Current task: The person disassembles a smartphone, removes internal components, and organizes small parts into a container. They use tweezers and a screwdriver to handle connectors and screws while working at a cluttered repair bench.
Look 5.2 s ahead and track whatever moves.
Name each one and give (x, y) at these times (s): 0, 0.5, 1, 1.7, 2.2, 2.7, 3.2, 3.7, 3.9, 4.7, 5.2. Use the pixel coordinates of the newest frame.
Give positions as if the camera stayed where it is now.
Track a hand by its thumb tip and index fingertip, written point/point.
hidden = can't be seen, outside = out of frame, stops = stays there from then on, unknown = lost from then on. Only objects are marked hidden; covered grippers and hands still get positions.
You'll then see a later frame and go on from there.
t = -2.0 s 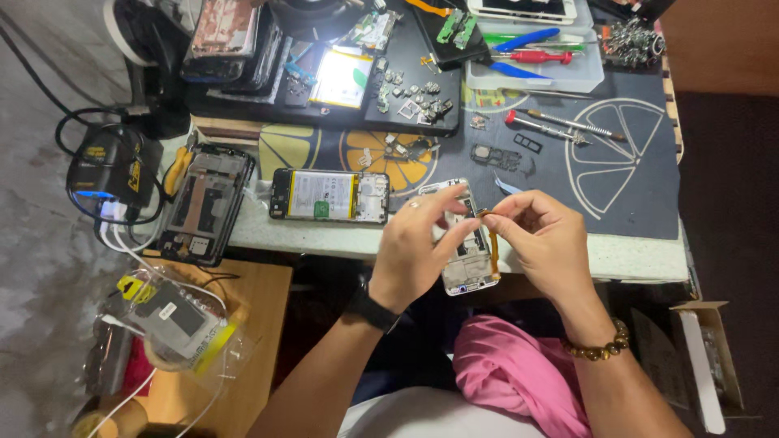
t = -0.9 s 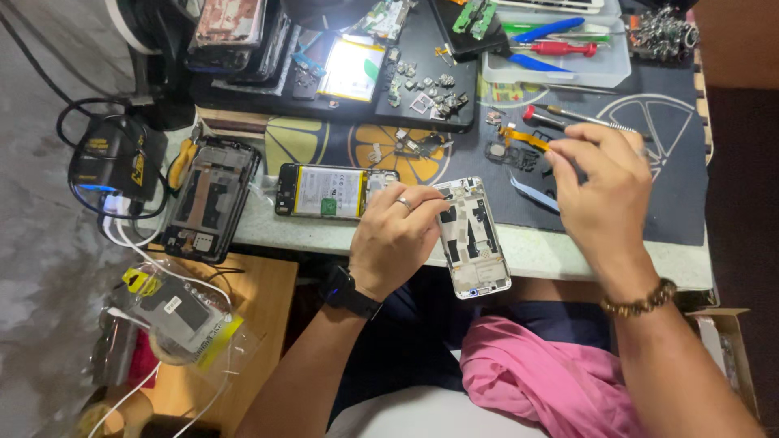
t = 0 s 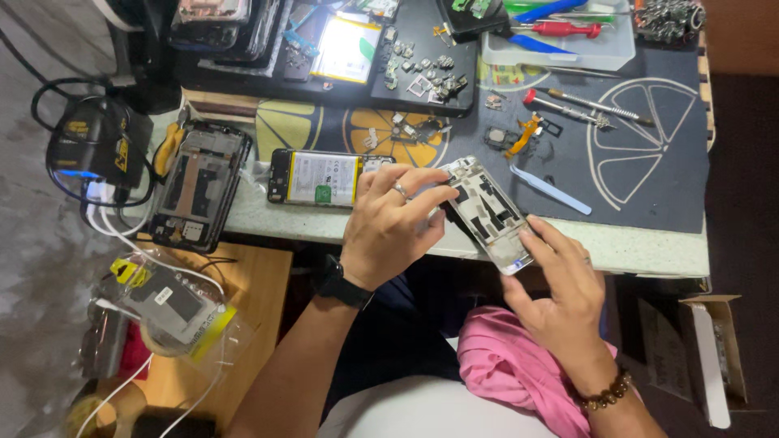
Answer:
white smartphone frame: (486, 215) (500, 212) (506, 214) (483, 215) (481, 215) (474, 215) (473, 198) (478, 203) (469, 200) (459, 188) (449, 183)
silver precision knife: (595, 105) (595, 105) (595, 105) (595, 105) (595, 105) (595, 105) (595, 105) (595, 105) (593, 101) (634, 183) (570, 203)
left hand: (439, 214)/(449, 194) (465, 207)/(470, 190) (470, 204)/(472, 188) (451, 231)/(445, 223) (454, 235)/(446, 226) (456, 234)/(444, 228) (462, 231)/(444, 219) (473, 237)/(466, 197) (472, 238)/(460, 201) (474, 221)/(448, 186) (470, 214)/(445, 184)
right hand: (504, 273)/(523, 231) (545, 254)/(537, 223) (548, 252)/(537, 222) (606, 286)/(597, 280) (540, 231)/(536, 231) (543, 233)/(546, 230) (557, 277)/(557, 273) (627, 149)/(624, 142) (585, 103)/(588, 95) (600, 169)/(598, 145) (523, 197)/(521, 192)

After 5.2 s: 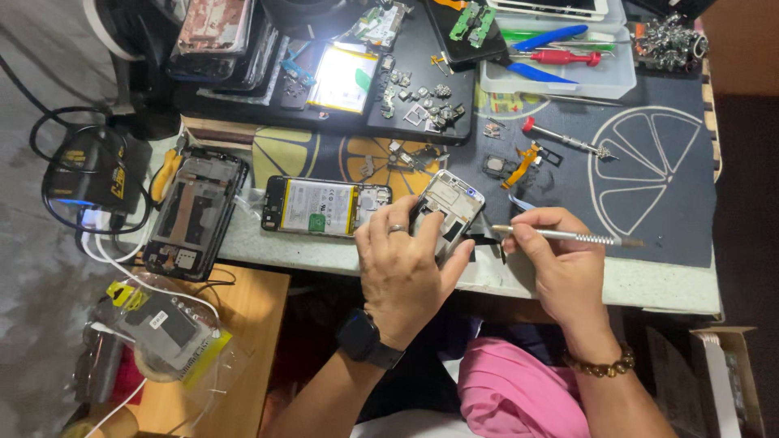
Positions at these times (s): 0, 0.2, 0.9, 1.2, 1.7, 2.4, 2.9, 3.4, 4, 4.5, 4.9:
silver precision knife: (565, 236) (554, 243) (565, 207) (568, 216) (567, 218) (567, 222) (562, 218) (554, 209) (561, 210) (554, 201) (557, 209)
right hand: (518, 228)/(516, 222) (512, 234)/(511, 222) (531, 213)/(519, 212) (532, 220)/(522, 218) (529, 224)/(518, 221) (530, 225)/(519, 220) (528, 221)/(516, 218) (525, 215)/(514, 214) stops

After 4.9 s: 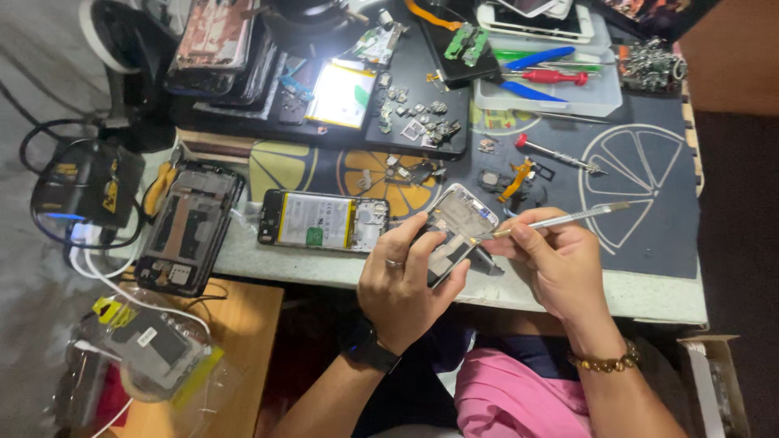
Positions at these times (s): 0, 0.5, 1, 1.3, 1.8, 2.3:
silver precision knife: (555, 221) (563, 239) (560, 228) (550, 221) (566, 244) (559, 229)
right hand: (520, 225)/(513, 222) (513, 239)/(513, 234) (518, 232)/(512, 230) (519, 225)/(510, 225) (514, 242)/(514, 234) (511, 235)/(512, 223)

